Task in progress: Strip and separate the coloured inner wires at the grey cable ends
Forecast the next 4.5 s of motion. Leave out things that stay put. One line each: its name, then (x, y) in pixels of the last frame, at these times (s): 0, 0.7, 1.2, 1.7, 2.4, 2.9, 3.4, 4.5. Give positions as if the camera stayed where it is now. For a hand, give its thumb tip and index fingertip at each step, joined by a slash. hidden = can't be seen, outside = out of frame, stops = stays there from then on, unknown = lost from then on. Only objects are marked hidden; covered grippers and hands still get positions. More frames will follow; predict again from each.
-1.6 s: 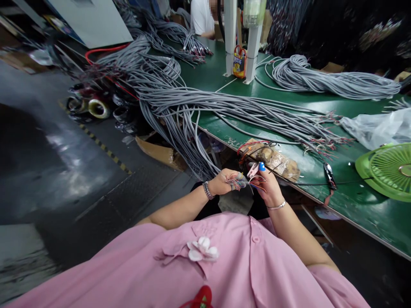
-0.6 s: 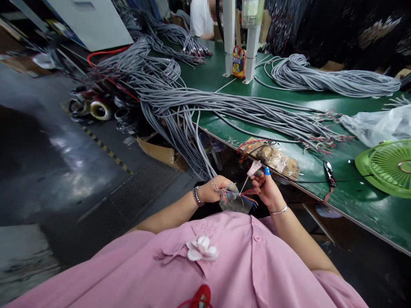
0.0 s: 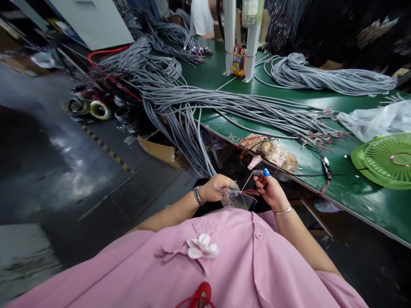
bunch of grey cables with coloured wire ends: (232, 191) (234, 197) (232, 196) (236, 193) (235, 188) (231, 182) (227, 180) (225, 176)
left hand: (233, 198)/(234, 196) (237, 199)/(231, 202) (238, 198)/(233, 201) (239, 195)/(241, 197) (240, 197)/(244, 173) (231, 188)/(233, 185) (230, 184)/(229, 185) (229, 177)/(230, 175)
right hand: (262, 172)/(255, 175) (248, 194)/(253, 195) (253, 189)/(256, 195) (268, 180)/(267, 188) (243, 197)/(240, 197) (246, 180)/(245, 177) (246, 177)/(247, 178) (233, 183)/(233, 187)

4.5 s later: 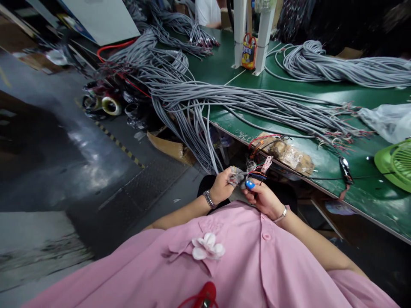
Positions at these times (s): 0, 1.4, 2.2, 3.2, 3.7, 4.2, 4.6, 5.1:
bunch of grey cables with coloured wire ends: (238, 177) (206, 159) (225, 182) (236, 191) (240, 176) (250, 171) (252, 171) (250, 176)
left hand: (242, 178)/(242, 176) (208, 155)/(212, 166) (228, 188)/(225, 189) (238, 195)/(235, 196) (244, 180)/(245, 179) (256, 175)/(254, 176) (258, 175)/(251, 178) (257, 182)/(253, 183)
right hand: (247, 185)/(246, 189) (250, 187)/(248, 182) (231, 177)/(234, 182) (254, 179)/(259, 185) (273, 165)/(267, 177) (272, 158)/(261, 168) (273, 156)/(265, 164) (280, 156)/(265, 167)

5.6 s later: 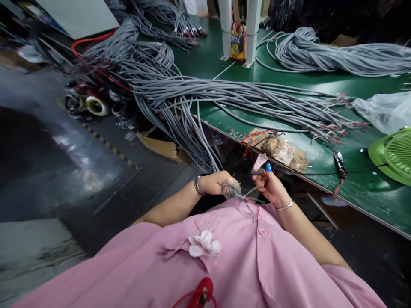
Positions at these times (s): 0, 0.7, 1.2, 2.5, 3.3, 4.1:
bunch of grey cables with coloured wire ends: (234, 191) (233, 180) (238, 189) (243, 171) (228, 184) (225, 182)
left hand: (236, 199)/(237, 200) (236, 183)/(238, 182) (239, 196)/(235, 195) (249, 176)/(247, 177) (231, 187)/(230, 190) (231, 186)/(229, 192)
right hand: (266, 166)/(259, 177) (243, 206)/(244, 211) (248, 194)/(250, 193) (268, 156)/(258, 164) (259, 178)/(253, 178) (235, 184)/(235, 186)

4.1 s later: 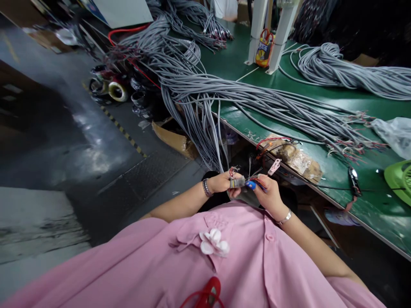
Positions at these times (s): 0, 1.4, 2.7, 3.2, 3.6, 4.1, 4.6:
bunch of grey cables with coloured wire ends: (238, 181) (231, 181) (246, 180) (258, 173) (259, 177) (258, 179) (246, 191)
left hand: (245, 186)/(240, 191) (234, 184)/(236, 188) (250, 184)/(252, 184) (265, 178)/(265, 175) (266, 181)/(263, 181) (264, 182)/(262, 183) (254, 196)/(254, 193)
right hand: (248, 185)/(247, 187) (245, 195)/(247, 188) (284, 181)/(276, 187) (281, 166)/(275, 173) (280, 162)/(276, 171) (282, 161)/(274, 170) (285, 168)/(273, 173)

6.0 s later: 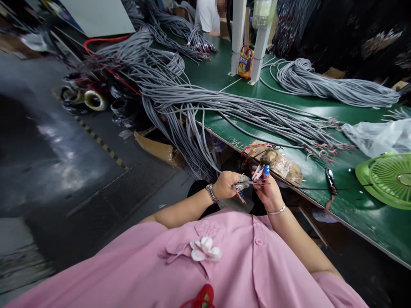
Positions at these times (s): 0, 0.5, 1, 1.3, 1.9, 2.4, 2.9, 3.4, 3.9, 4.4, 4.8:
bunch of grey cables with coloured wire ends: (243, 184) (233, 197) (226, 186) (239, 192) (236, 187) (231, 181) (239, 190) (238, 190) (236, 191) (231, 185) (233, 186)
left hand: (247, 188)/(247, 185) (239, 200)/(239, 196) (235, 191)/(239, 184) (246, 201)/(250, 188) (239, 190)/(237, 192) (234, 184)/(234, 189) (239, 192)/(238, 191) (237, 193)/(235, 192) (234, 195)/(233, 192) (233, 187)/(231, 189) (234, 193)/(232, 188)
right hand: (263, 167)/(256, 173) (271, 174)/(259, 180) (257, 192)/(254, 188) (242, 203)/(242, 189) (254, 194)/(253, 193) (256, 192)/(253, 190) (254, 196)/(257, 184) (254, 193)/(255, 177) (254, 196)/(254, 181) (252, 197)/(248, 193) (253, 194)/(249, 191)

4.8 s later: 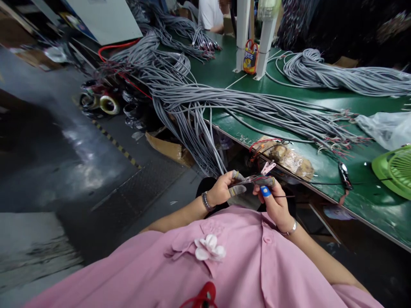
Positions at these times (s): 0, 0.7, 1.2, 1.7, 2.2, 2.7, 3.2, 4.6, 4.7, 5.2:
bunch of grey cables with coloured wire ends: (243, 181) (206, 162) (209, 171) (220, 196) (243, 200) (244, 200) (249, 184) (243, 196) (241, 191) (251, 180)
left hand: (244, 188)/(242, 183) (209, 160)/(210, 172) (208, 170)/(215, 178) (219, 200)/(220, 197) (242, 200)/(241, 199) (246, 202)/(248, 200) (251, 188)/(253, 183) (244, 200)/(246, 196) (243, 194)/(245, 190) (251, 182)/(253, 178)
right hand: (264, 188)/(259, 186) (226, 199)/(221, 193) (219, 166)/(222, 172) (240, 174)/(241, 182) (254, 202)/(252, 204) (278, 183)/(278, 189) (277, 177)/(269, 184) (279, 172)/(268, 180) (278, 172)/(268, 180) (279, 164)/(269, 173)

